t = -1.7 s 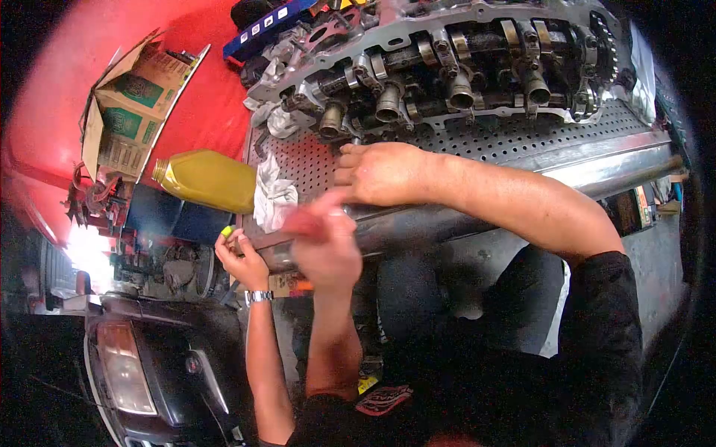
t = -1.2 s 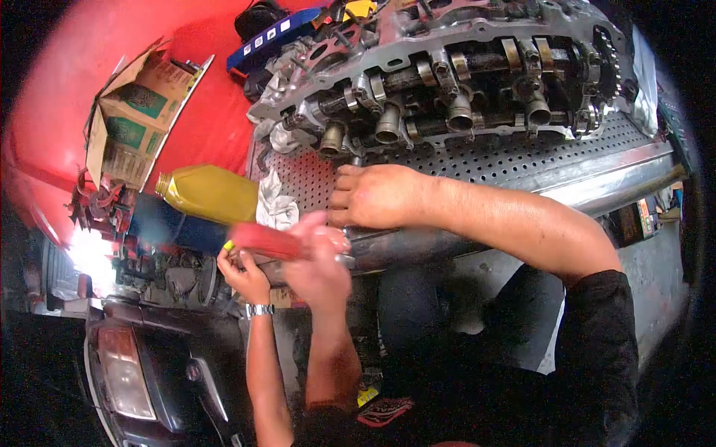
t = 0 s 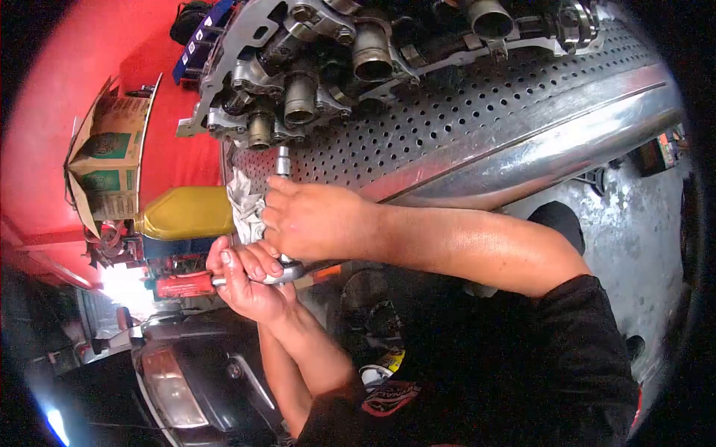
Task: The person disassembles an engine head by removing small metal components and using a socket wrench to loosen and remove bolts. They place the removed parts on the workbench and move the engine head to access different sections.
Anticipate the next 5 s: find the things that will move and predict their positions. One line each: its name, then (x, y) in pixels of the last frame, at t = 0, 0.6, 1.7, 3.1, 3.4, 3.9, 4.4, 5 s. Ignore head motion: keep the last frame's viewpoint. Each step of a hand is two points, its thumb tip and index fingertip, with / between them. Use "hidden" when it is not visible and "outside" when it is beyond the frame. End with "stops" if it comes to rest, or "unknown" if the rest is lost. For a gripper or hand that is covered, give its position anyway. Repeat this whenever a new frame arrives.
red-handled ratchet wrench: (226, 280) (236, 295) (229, 256) (236, 255) (222, 246) stops
steel socket with extension bar: (283, 173) (275, 159) (281, 191) (282, 178) (260, 179) (254, 183) (255, 183) (258, 179)
left hand: (223, 256)/(223, 237) (254, 247)/(247, 232) (230, 243)/(238, 219) (253, 256)/(256, 245) (255, 265)/(247, 244) (261, 267)/(251, 265) (260, 265)/(247, 263) (265, 269)/(267, 259)
right hand: (288, 243)/(287, 232) (285, 230)/(280, 218) (289, 223)/(284, 211) (299, 261)/(284, 233) (283, 269)/(266, 236) stops

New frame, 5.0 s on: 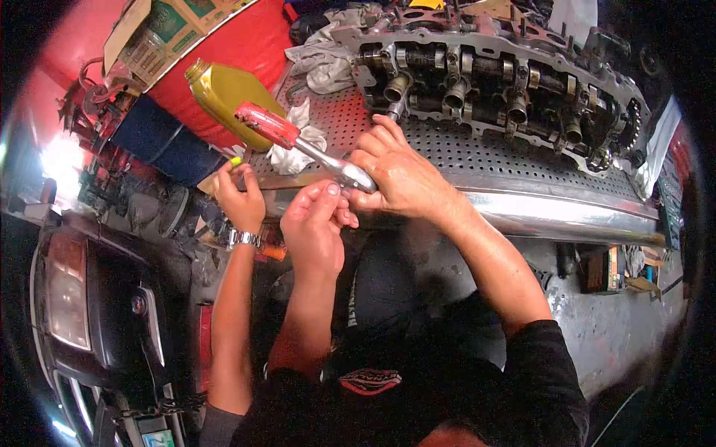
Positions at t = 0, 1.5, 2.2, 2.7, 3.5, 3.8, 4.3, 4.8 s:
red-handled ratchet wrench: (304, 146) (305, 149) (329, 144) (339, 156) (321, 159) (368, 145) (331, 170) (404, 187)
steel socket with extension bar: (393, 115) (395, 115) (401, 114) (402, 108) (403, 123) stops
left hand: (331, 187)/(333, 181) (346, 187)/(330, 175) (353, 135)/(358, 135) (370, 150)/(369, 165) (339, 137)/(337, 131) (386, 148)/(382, 139) (343, 146)/(352, 151) (398, 170)/(403, 155)
right hand: (352, 197)/(356, 164) (353, 199)/(356, 165) (370, 165)/(363, 149) (371, 162)/(369, 154) (371, 170)/(367, 165) (373, 168)/(371, 159) (390, 175)/(389, 166) (388, 180)/(383, 161)

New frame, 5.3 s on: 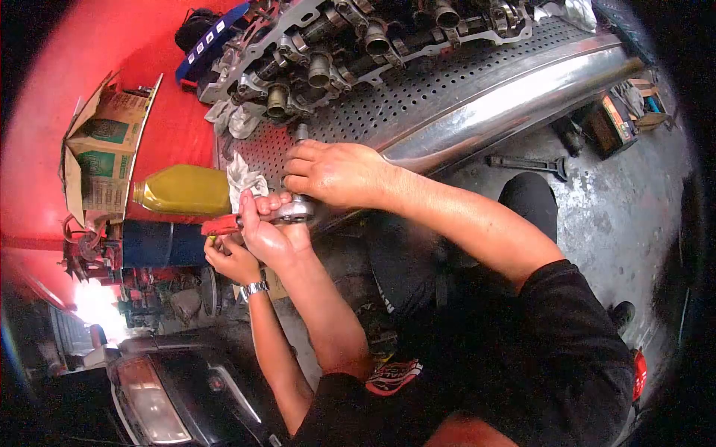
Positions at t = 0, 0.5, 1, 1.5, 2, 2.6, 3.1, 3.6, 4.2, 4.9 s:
red-handled ratchet wrench: (255, 219) (245, 230) (245, 234) (247, 239) (240, 261) (259, 161) (252, 173) stops
steel socket with extension bar: (301, 136) (288, 173) (288, 178) (286, 182) (310, 175) (323, 180) (280, 153) (298, 144) (298, 161) (197, 131)
engine cylinder head: (364, 39) (364, 39) (364, 39) (364, 39) (364, 39) (364, 39) (364, 39) (364, 39) (393, 0) (363, 18)
left hand: (241, 197)/(248, 196) (239, 206)/(239, 200) (243, 213)/(242, 205) (245, 216)/(243, 207) (237, 233)/(239, 219) (261, 171)/(247, 163) (282, 188)/(293, 193) (300, 164)/(297, 182) (301, 180)/(302, 193) (215, 131)/(223, 129)
right hand: (316, 194)/(302, 183) (294, 134)/(304, 125) (285, 117)/(296, 110) (287, 117)/(296, 103) (304, 154)/(295, 175) (319, 153)/(304, 178) (275, 164)/(276, 177) (314, 136)/(310, 123) (298, 67)/(273, 16) outside

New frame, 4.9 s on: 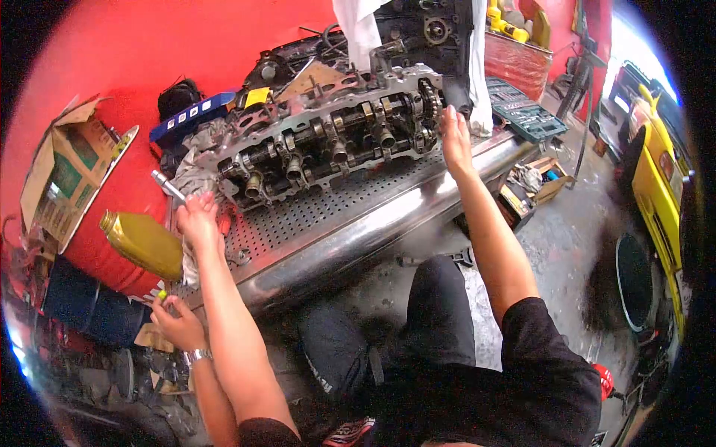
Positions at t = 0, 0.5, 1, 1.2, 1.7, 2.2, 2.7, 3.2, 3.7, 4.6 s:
steel socket with extension bar: (174, 190) (195, 177) (190, 185) (187, 188) (188, 185) (184, 192) (206, 184) (183, 203) (179, 196) (176, 189)
engine cylinder head: (324, 134) (316, 137) (322, 139) (321, 138) (321, 140) (322, 135) (324, 145) (323, 149) (318, 140) (308, 137)
left hand: (190, 197)/(196, 197) (209, 187)/(212, 186) (204, 179)/(205, 177) (203, 176)/(204, 175) (203, 173)/(204, 173) (195, 176)/(203, 173) (194, 178)/(198, 179) (187, 191)/(188, 192) (185, 182)/(192, 183) (181, 175)/(194, 173)
right hand: (450, 107)/(444, 111) (442, 108)/(434, 111) (443, 107)/(440, 110) (441, 102)/(435, 106) (443, 102)/(438, 106) (443, 106)/(437, 110) (450, 116)/(444, 109) (450, 106)/(454, 109) (437, 88)/(429, 111) (383, 65)/(398, 50)

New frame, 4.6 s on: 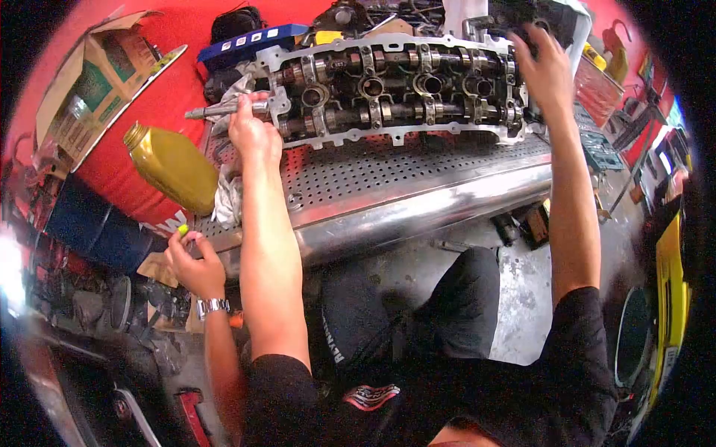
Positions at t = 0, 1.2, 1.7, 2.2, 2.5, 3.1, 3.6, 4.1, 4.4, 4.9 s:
steel socket with extension bar: (227, 110) (322, 153) (304, 153) (307, 149) (305, 148) (309, 146) (318, 148) stops
left hand: (237, 95)/(254, 95) (312, 165)/(317, 179) (302, 161)/(291, 162) (298, 165)/(293, 151) (297, 165)/(289, 148) (306, 163)/(295, 149) (313, 149)/(310, 171) (308, 153)/(307, 175) (308, 158)/(298, 163) (316, 159)/(305, 169)
right hand: (501, 45)/(515, 36) (367, 38)/(375, 33) (381, 41)/(380, 33) unknown

